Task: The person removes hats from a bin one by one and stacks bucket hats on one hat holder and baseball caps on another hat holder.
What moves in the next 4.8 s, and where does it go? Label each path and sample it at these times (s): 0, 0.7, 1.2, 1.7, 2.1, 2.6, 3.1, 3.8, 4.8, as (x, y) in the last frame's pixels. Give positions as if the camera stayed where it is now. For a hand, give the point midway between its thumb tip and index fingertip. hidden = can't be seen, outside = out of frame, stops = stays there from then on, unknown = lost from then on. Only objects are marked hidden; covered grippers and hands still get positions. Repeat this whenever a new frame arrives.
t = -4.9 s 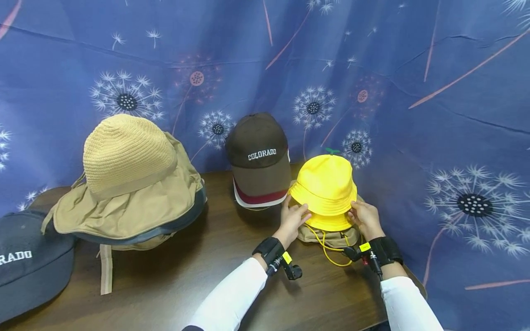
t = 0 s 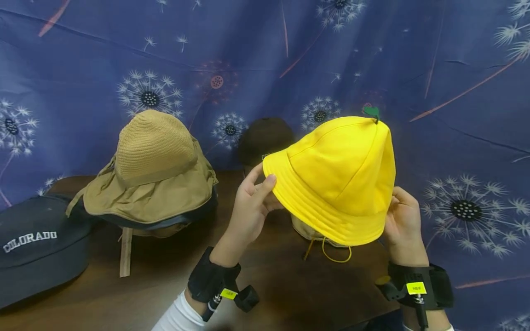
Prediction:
yellow bucket hat with green sprout: (338, 179) (266, 152) (224, 113) (171, 95) (154, 104) (153, 124) (154, 135) (158, 148) (153, 144)
left hand: (279, 169) (209, 153) (163, 116) (110, 100) (99, 112) (108, 138) (112, 151) (119, 163) (126, 134)

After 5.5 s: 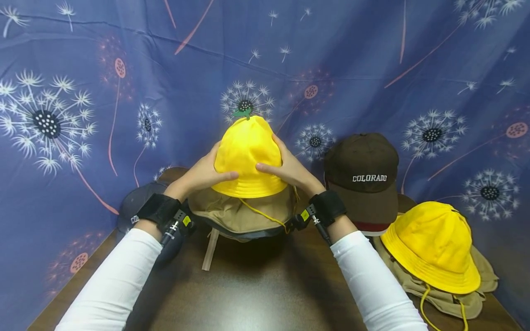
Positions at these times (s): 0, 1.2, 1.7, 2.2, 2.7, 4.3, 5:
yellow bucket hat with green sprout: (432, 246) (432, 246) (432, 246) (432, 246) (432, 246) (433, 238) (435, 234)
left hand: (237, 154) (232, 152) (248, 168) (321, 201) (382, 232) (404, 246) (405, 242)
right hand: (270, 146) (273, 151) (287, 166) (324, 189) (384, 208) (491, 276) (489, 273)

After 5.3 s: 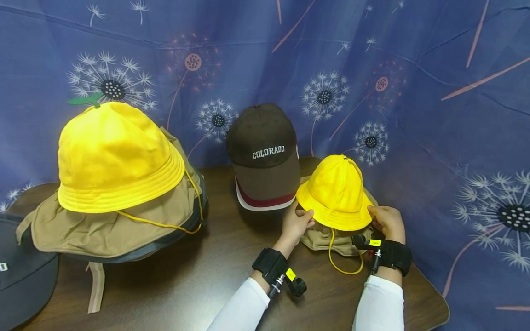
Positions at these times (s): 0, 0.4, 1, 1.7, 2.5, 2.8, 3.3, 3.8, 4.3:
yellow bucket hat with green sprout: (335, 192) (336, 191) (342, 185) (352, 172) (372, 162) (366, 154) (376, 150) (387, 149) (394, 149)
left hand: (312, 205) (312, 204) (316, 198) (326, 189) (337, 179) (324, 167) (329, 162) (337, 168) (331, 169)
right hand: (378, 212) (380, 209) (384, 201) (394, 186) (409, 180) (421, 171) (448, 165) (474, 170) (491, 166)

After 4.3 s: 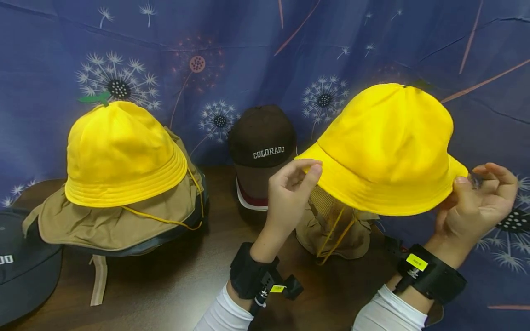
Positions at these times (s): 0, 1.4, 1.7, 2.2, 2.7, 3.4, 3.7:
yellow bucket hat with green sprout: (388, 150) (367, 163) (368, 171) (375, 163) (359, 153) (293, 135) (254, 125)
left hand: (328, 168) (294, 165) (294, 170) (296, 171) (279, 164) (212, 150) (170, 141)
right hand: (479, 168) (440, 160) (438, 162) (452, 166) unknown

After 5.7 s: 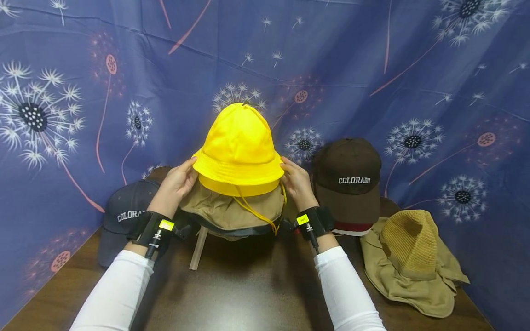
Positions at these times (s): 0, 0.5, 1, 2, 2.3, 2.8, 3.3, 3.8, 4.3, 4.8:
navy Colorado baseball cap: (128, 219) (128, 219) (128, 219) (128, 219) (128, 219) (123, 226) (122, 225) (115, 231) (108, 224) (53, 237)
left hand: (200, 157) (201, 165) (194, 161) (132, 199) (113, 218) (108, 221) (112, 227) (114, 246) (88, 240) (71, 241)
right hand: (287, 159) (287, 165) (290, 165) (231, 185) (160, 216) (166, 223) (165, 220) (158, 227) (157, 218) (149, 207)

